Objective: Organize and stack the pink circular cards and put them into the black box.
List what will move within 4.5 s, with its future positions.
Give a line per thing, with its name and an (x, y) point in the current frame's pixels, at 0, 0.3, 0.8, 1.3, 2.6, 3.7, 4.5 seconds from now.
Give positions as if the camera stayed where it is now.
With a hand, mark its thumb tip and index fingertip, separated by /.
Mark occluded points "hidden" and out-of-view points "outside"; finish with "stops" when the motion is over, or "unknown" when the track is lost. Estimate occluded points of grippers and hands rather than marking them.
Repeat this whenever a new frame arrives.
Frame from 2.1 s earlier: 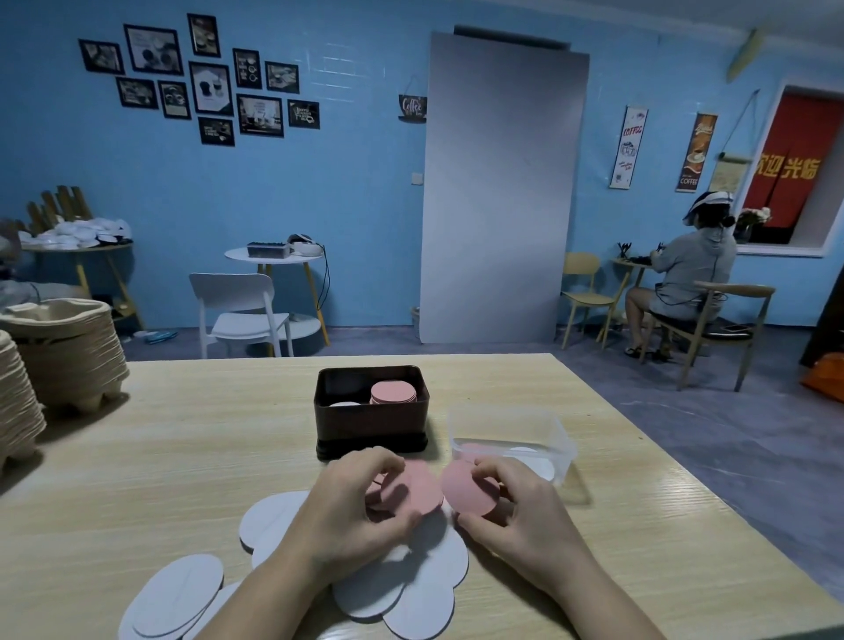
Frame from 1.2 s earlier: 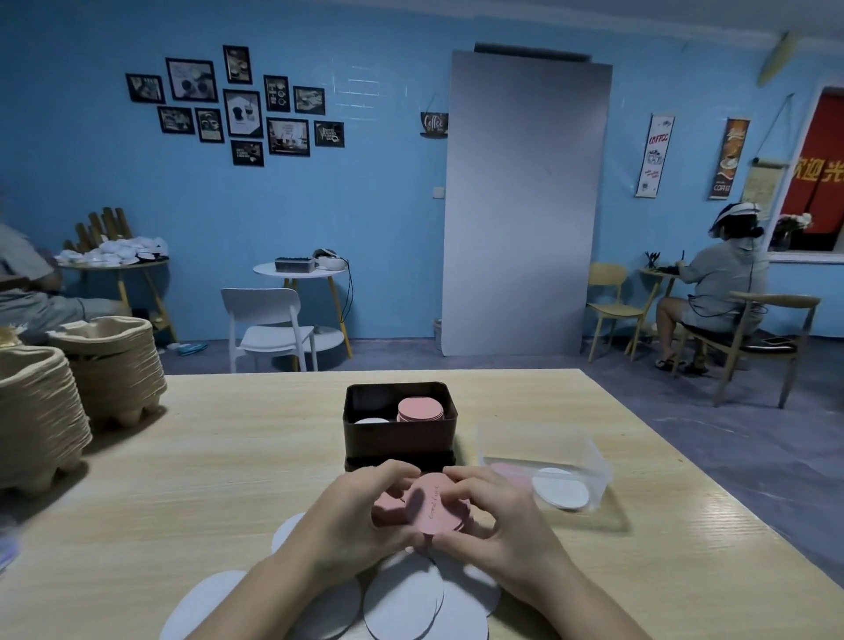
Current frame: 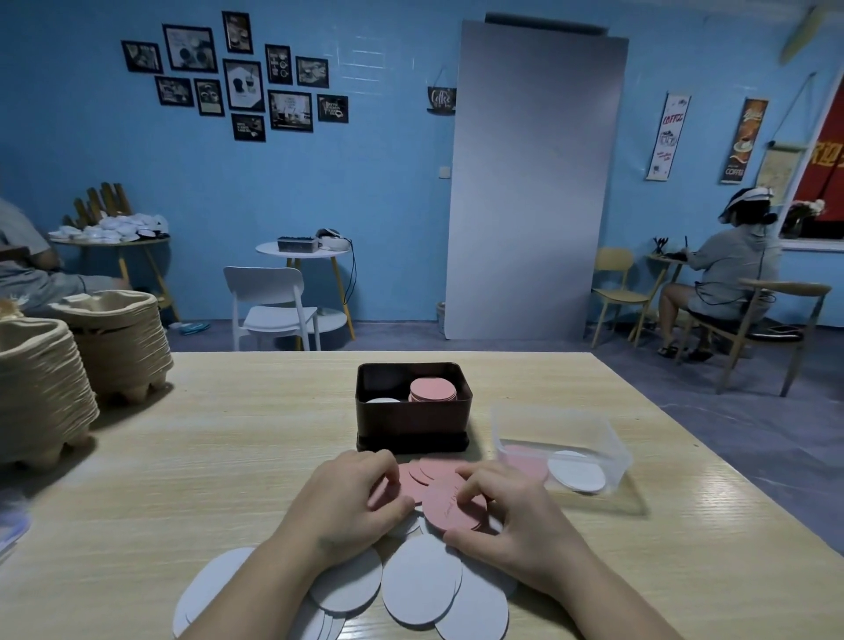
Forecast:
stack of pink circular cards: (452, 503) (455, 500) (465, 488) (442, 496) (459, 486) (442, 494) (428, 484)
pink circular card: (402, 491) (404, 487) (411, 495) (434, 496) hidden hidden hidden
pink circular card: hidden hidden hidden hidden (390, 497) (407, 483) (428, 484)
left hand: (414, 499)/(391, 489) (410, 505)/(387, 482) (399, 520)/(386, 488) (433, 529)/(416, 504) (394, 512)/(392, 464) (409, 518)/(404, 457) (404, 512)/(407, 468)
right hand: (446, 537)/(466, 510) (448, 533)/(469, 509) (455, 514)/(471, 485) (446, 541)/(449, 486) (453, 524)/(465, 489) (426, 528)/(429, 461) (422, 520)/(433, 480)

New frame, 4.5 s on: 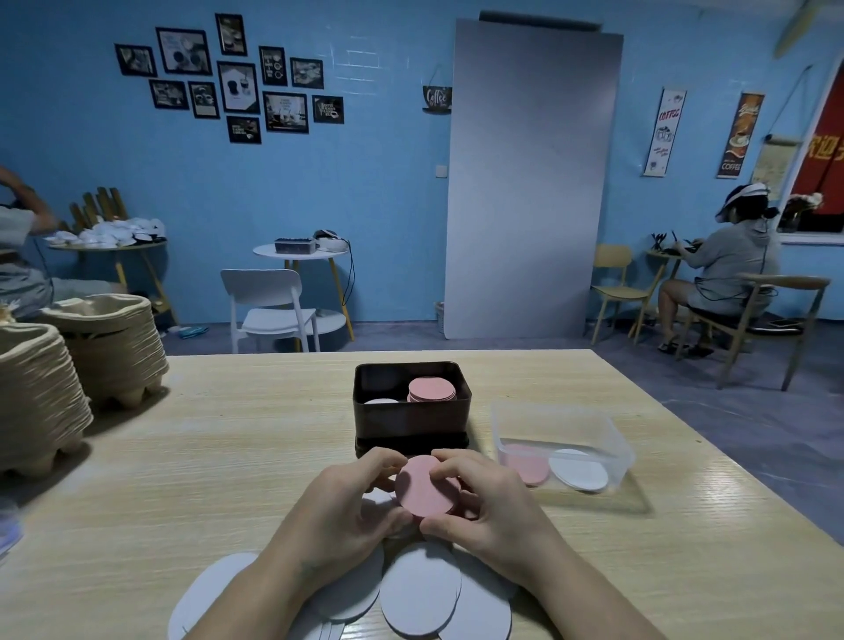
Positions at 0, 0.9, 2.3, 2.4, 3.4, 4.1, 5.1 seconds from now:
stack of pink circular cards: (427, 486) (431, 476) (428, 383) stops
pink circular card: hidden hidden (447, 467) (447, 467) (447, 467) (442, 474) (428, 481)
left hand: (402, 514)/(405, 470) (409, 500)/(415, 454) (389, 426)/(394, 407) (397, 434)/(400, 424) (404, 495)/(398, 493) (437, 498)/(427, 456) (433, 509)/(426, 448)
right hand: (421, 523)/(432, 482) (420, 506)/(435, 471) (431, 388)/(445, 389) (441, 413)/(451, 415) (456, 522)/(481, 497) (458, 519)/(477, 493) (453, 525)/(472, 491)

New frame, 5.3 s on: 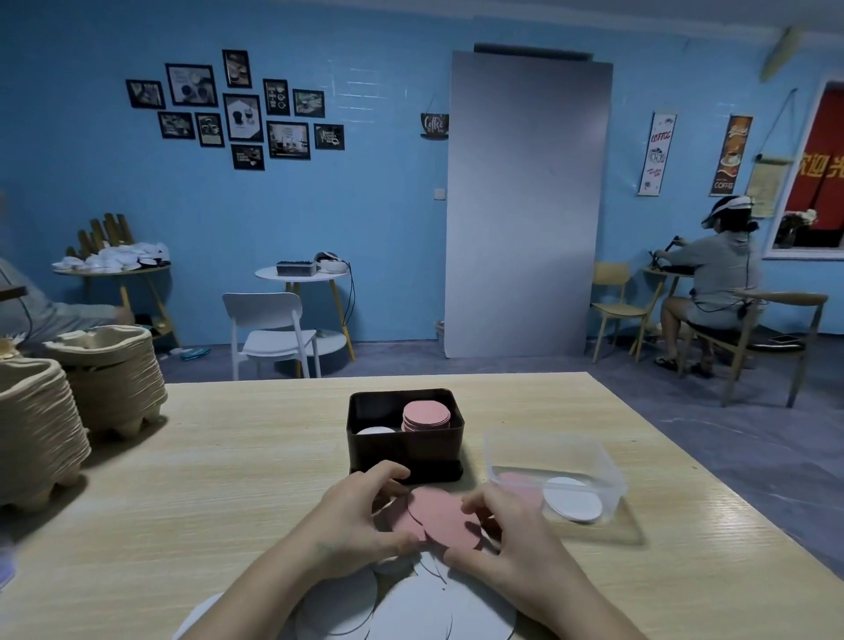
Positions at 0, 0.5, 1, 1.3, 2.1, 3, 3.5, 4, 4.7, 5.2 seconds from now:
small stack of pink circular cards: (451, 520) (436, 513) (405, 514) (405, 519) (422, 524) (439, 517) (431, 515) (407, 523) (414, 517) (417, 515)
pink circular card: (411, 515) (351, 510) (402, 514) (405, 519) hidden hidden hidden hidden hidden hidden
pink circular card: (415, 510) (415, 510) hidden hidden hidden (395, 519) (389, 515) (404, 523) hidden hidden
left hand: (419, 544)/(414, 476) (346, 536)/(345, 494) (396, 541)/(400, 481) (396, 549)/(393, 486) (408, 554)/(404, 535) (411, 540)/(394, 515) (389, 543)/(386, 492) (398, 563)/(397, 495) (385, 535)/(394, 511) (384, 521)/(386, 500)
right hand: (444, 558)/(463, 517) (434, 539)/(441, 497) (410, 552)/(411, 488) (409, 556)/(411, 500) (416, 558)/(432, 530) (430, 545)/(458, 529) (418, 550)/(425, 503) (403, 561)/(414, 522) (411, 554)/(415, 519) (410, 549)/(427, 520)

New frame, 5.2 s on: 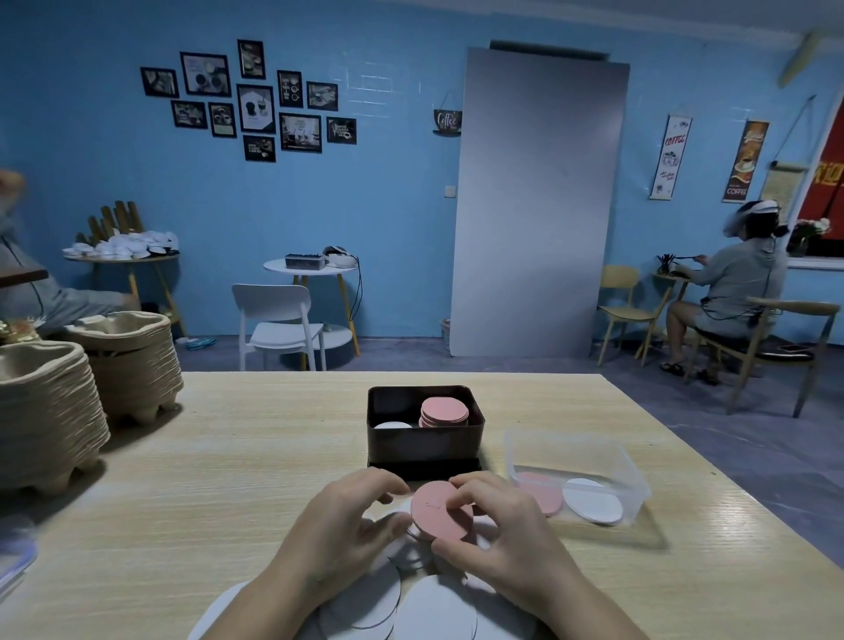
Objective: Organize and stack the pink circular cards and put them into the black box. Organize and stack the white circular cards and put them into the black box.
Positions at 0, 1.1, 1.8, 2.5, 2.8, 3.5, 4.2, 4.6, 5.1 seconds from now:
small stack of pink circular cards: (442, 511) (440, 402) stops
stack of white circular cards: hidden (441, 513) (441, 513) (441, 513) (441, 513) (453, 501) (449, 506) (438, 506) (408, 505)
white circular card: hidden hidden hidden hidden hidden (412, 510) (391, 509) (387, 497) (407, 505)
left hand: (409, 516)/(410, 495) (390, 438)/(398, 426) (378, 449)/(384, 436) (358, 523)/(355, 520) (366, 520)/(363, 510) (429, 532)/(430, 482) (395, 525)/(401, 471) (390, 521)/(388, 464) (408, 539)/(406, 475)
right hand: (435, 545)/(451, 517) (434, 415)/(456, 409) (439, 430)/(449, 439) (439, 530)/(442, 514) (439, 540)/(438, 504) (442, 526)/(456, 498) (442, 530)/(453, 498) (427, 535)/(432, 489) (411, 534)/(413, 485)

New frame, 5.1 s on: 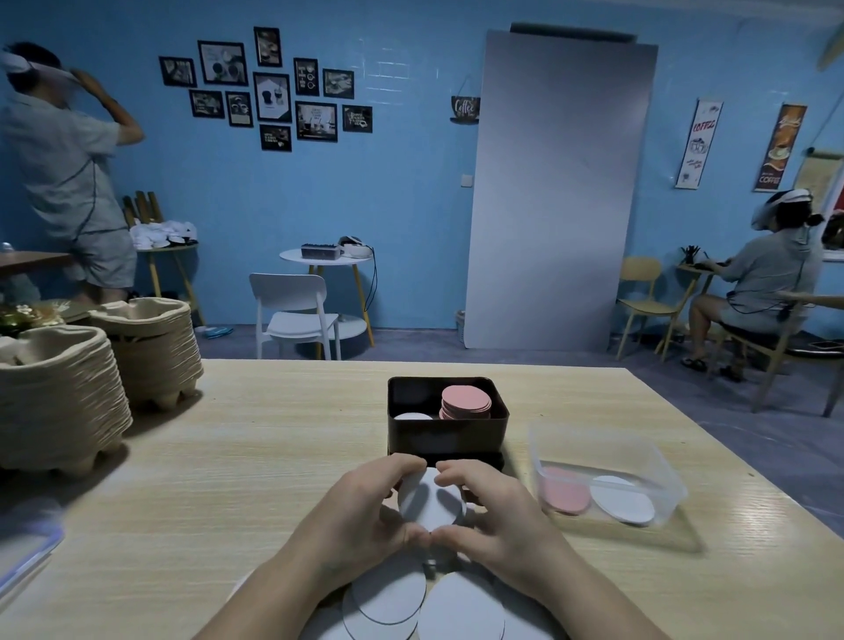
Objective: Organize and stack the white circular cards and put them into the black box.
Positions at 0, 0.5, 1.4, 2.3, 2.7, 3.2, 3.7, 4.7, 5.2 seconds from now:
stack of white circular cards: (431, 499) (443, 490) (446, 496) (465, 494) (466, 491) (441, 498) (444, 496) (465, 482) (443, 498)
white circular card: hidden hidden hidden (422, 515) (413, 485) (438, 498) hidden hidden hidden
white circular card: hidden hidden hidden hidden (427, 533) hidden hidden (399, 484) (435, 499)
left hand: (432, 534)/(429, 468) (418, 512)/(421, 494) (422, 518)/(424, 501) (433, 538)/(414, 507) (417, 509)/(405, 475) (437, 536)/(431, 472) (421, 520)/(424, 483) (407, 507)/(385, 473) (434, 526)/(427, 474)
right hand: (435, 529)/(437, 479) (442, 517)/(457, 494) (447, 534)/(459, 502) (459, 519)/(481, 506) (456, 521)/(471, 491) (441, 535)/(443, 484) (445, 533)/(449, 493) (457, 513)/(474, 492) (444, 530)/(451, 496)

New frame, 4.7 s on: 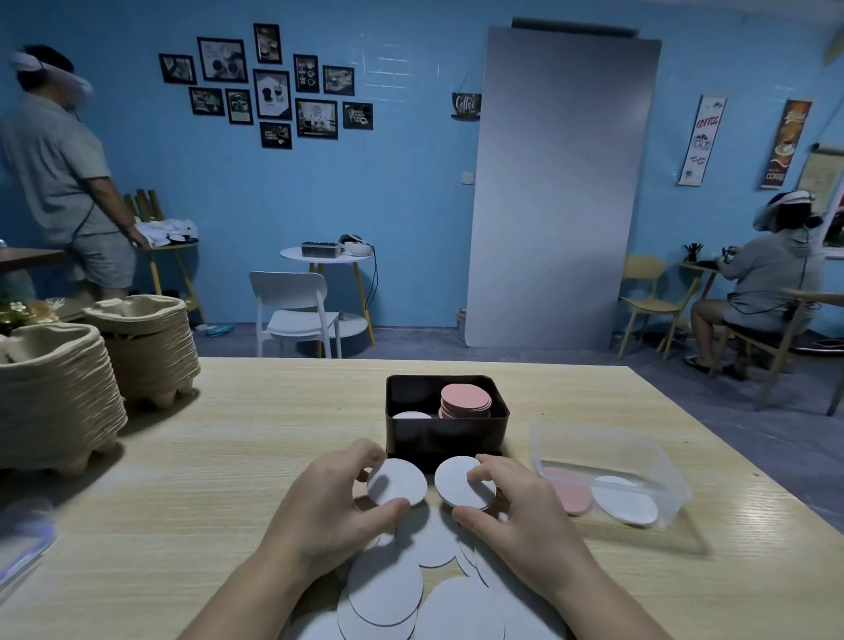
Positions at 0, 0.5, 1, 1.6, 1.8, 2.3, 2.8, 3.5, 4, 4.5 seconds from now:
stack of white circular cards: (464, 482) (441, 498) (443, 490) (444, 496) (455, 491) (463, 488) (461, 487) (462, 488) (447, 494) (447, 489)
white circular card: (397, 484) (433, 499) hidden hidden hidden hidden hidden hidden hidden hidden
white circular card: (427, 538) (427, 538) (427, 538) (427, 538) (427, 538) (424, 525) (421, 521) (421, 489) (445, 494) hidden
left hand: (405, 508)/(382, 473) (432, 527)/(425, 474) (422, 516)/(420, 483) (423, 521)/(421, 485) (430, 558)/(431, 490) (427, 542)/(420, 465) (421, 550)/(428, 465) (420, 517)/(413, 441) (437, 522)/(426, 452) (425, 514)/(425, 461)
right hand: (456, 514)/(473, 492) (443, 531)/(449, 497) (444, 526)/(458, 497) (441, 530)/(459, 501) (449, 524)/(468, 497) (455, 518)/(475, 494) (454, 517)/(473, 493) (451, 522)/(465, 487) (447, 533)/(455, 494) (446, 527)/(463, 497)

